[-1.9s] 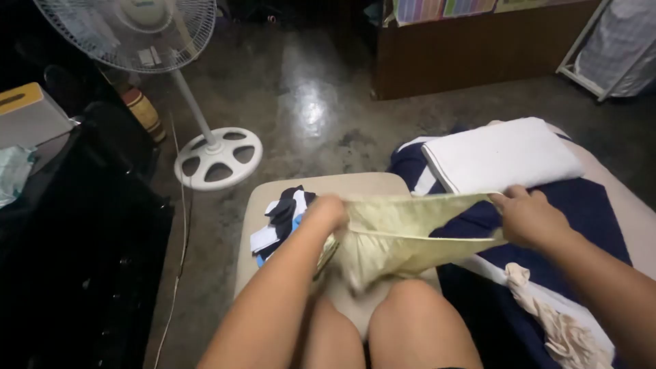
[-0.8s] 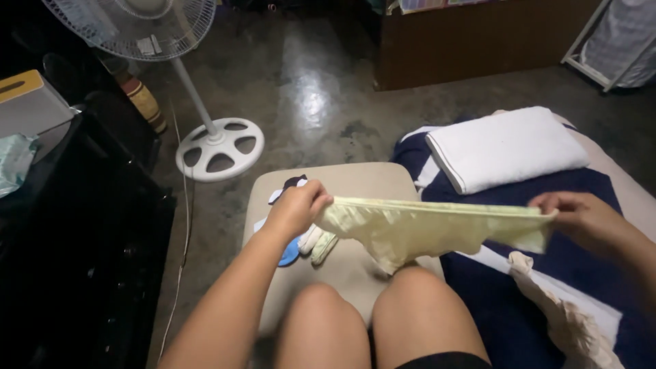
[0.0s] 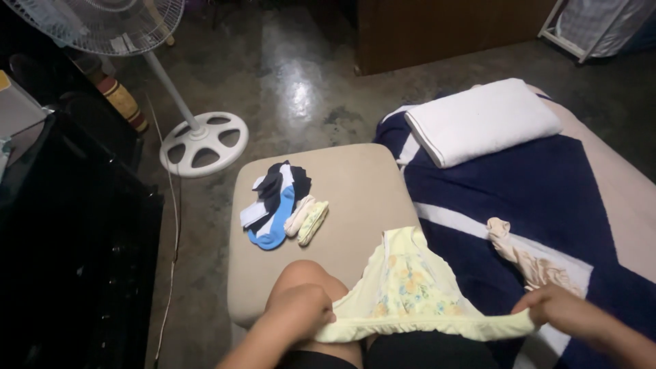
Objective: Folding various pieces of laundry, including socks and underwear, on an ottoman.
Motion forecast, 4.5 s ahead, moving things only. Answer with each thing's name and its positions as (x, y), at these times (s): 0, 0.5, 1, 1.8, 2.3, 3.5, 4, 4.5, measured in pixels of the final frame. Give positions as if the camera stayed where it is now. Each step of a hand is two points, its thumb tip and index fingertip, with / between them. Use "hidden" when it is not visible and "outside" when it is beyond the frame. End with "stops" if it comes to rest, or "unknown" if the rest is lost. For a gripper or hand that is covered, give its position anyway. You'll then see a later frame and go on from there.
yellow floral underwear: (412, 291) (414, 294) (417, 294) (415, 284) (411, 280) (412, 260) (410, 262) (414, 252)
left hand: (337, 316)/(331, 317) (416, 330)/(413, 327) (414, 334)/(416, 331) (410, 324)/(414, 317) (402, 311)/(408, 302) (395, 283)/(399, 270) (375, 268)/(373, 264) (416, 287)/(417, 272)
right hand: (532, 321)/(516, 319) (457, 334)/(452, 324) (465, 334)/(465, 338) (457, 314)/(454, 309) (460, 313)/(449, 303) (439, 280)/(433, 268) (451, 286)/(441, 274) (461, 279)/(447, 272)

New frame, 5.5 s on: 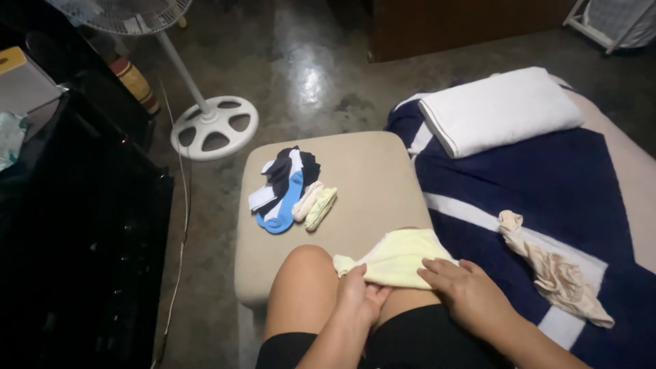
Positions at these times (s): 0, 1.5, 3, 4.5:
yellow floral underwear: (402, 260) (411, 246) (432, 237) (440, 311)
left hand: (364, 262)/(375, 256) (422, 274)/(430, 254) (421, 257)/(417, 238) (418, 303)/(419, 297)
right hand: (438, 290)/(419, 271) (439, 277)/(437, 265) (442, 268)/(438, 259) (443, 298)/(440, 282)

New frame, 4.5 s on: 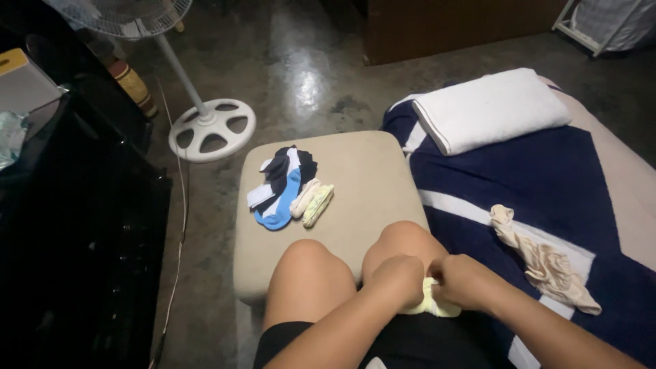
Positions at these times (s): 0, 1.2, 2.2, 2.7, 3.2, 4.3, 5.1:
yellow floral underwear: (430, 299) (424, 283) (423, 283) (430, 283) (431, 288) (427, 282) (426, 279)
left hand: (409, 293)/(410, 287) (405, 282)/(407, 273) (408, 282)/(405, 272) (407, 292)/(407, 294) (411, 287)/(407, 279) (413, 283)/(412, 265) (404, 276)/(398, 271)
right hand: (433, 287)/(430, 272) (433, 289)/(423, 270) (436, 296)/(419, 276) (443, 287)/(441, 279) (444, 295)/(429, 271) (451, 304)/(435, 269) (446, 276)/(456, 271)

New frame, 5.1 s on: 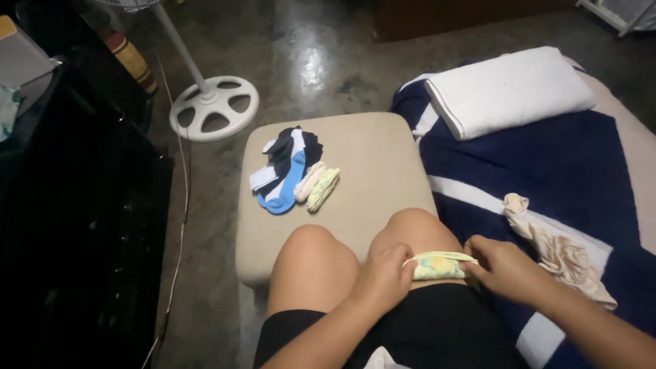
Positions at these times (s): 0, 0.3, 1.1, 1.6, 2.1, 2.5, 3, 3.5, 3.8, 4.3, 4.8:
yellow floral underwear: (439, 266) (440, 263) (446, 238) (347, 163) (318, 149) (315, 173) stops
cream underwear with orange flower: (560, 253) (560, 253) (560, 253) (560, 253) (560, 253) (529, 226) (496, 218) (446, 200) (451, 191) (461, 194) (494, 188)
left hand: (414, 262)/(409, 256) (406, 259)/(399, 258) (443, 255)/(434, 235) (357, 196)/(343, 189) (312, 190)/(310, 168) (319, 191)/(311, 163) (474, 208)/(477, 139) (399, 174)/(397, 160) (378, 180)/(389, 162) (353, 139)/(365, 131) (402, 152)/(409, 147)
right hand: (457, 263)/(468, 258) (464, 263)/(469, 257) (447, 248)/(445, 238) (394, 200)/(392, 183) (422, 202)/(419, 193) (512, 238)/(521, 236) (482, 197)/(473, 181) (490, 191)/(484, 183) (520, 160)/(517, 159) outside/(632, 101) (567, 165)/(543, 160)

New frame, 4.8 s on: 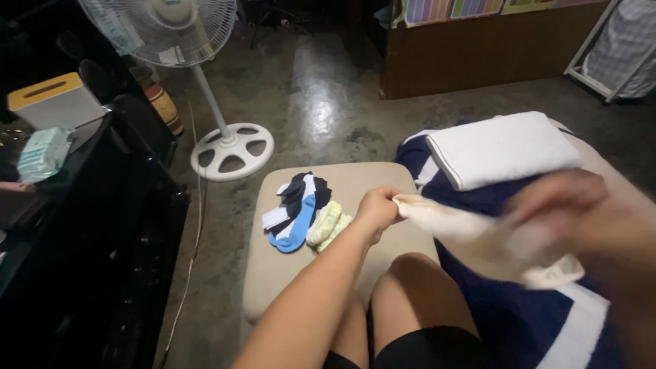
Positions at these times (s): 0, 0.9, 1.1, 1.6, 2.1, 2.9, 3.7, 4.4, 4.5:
cream underwear with orange flower: (482, 238) (420, 260) (418, 234) (413, 222) (393, 241) (385, 298) (374, 300) stops
left hand: (403, 203)/(409, 198) (338, 243)/(337, 239) (344, 208)/(341, 197) (337, 203)/(336, 203) (317, 219)/(311, 221) (295, 350)/(293, 340) (348, 335)/(349, 328) (344, 357)/(347, 348) (343, 354)/(348, 343)
right hand: (539, 221)/(520, 216) (489, 263)/(488, 239) (493, 220)/(490, 212) (502, 205)/(502, 210) (480, 236)/(474, 228) (503, 325)/(495, 331) (432, 315)/(427, 297) (445, 327)/(435, 314) (440, 322)/(425, 307)

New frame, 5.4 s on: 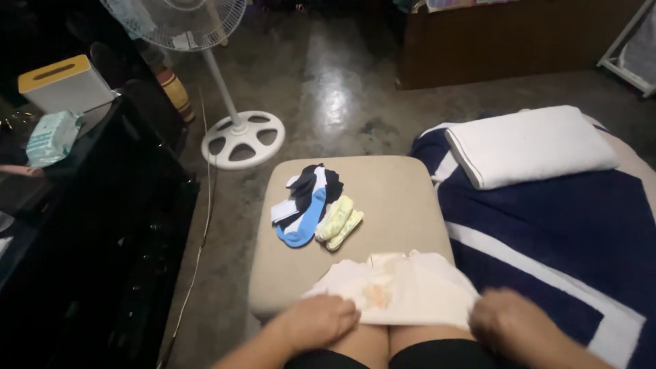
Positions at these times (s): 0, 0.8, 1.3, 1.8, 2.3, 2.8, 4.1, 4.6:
cream underwear with orange flower: (400, 291) (404, 305) (397, 306) (397, 313) (393, 310) (393, 307) (398, 292) (425, 286)
left hand: (349, 328)/(354, 318) (351, 334)/(350, 333) (348, 348)/(354, 342) (348, 350)/(346, 342) (329, 350)/(341, 340) (339, 342)/(335, 337) (353, 318)/(352, 320) (383, 304)/(384, 301)
right hand: (484, 330)/(477, 326) (490, 345)/(492, 344) (457, 351)/(454, 337) (462, 359)/(455, 343) (483, 349)/(469, 335) (469, 342)/(468, 330) (448, 317)/(449, 310) (491, 296)/(482, 280)

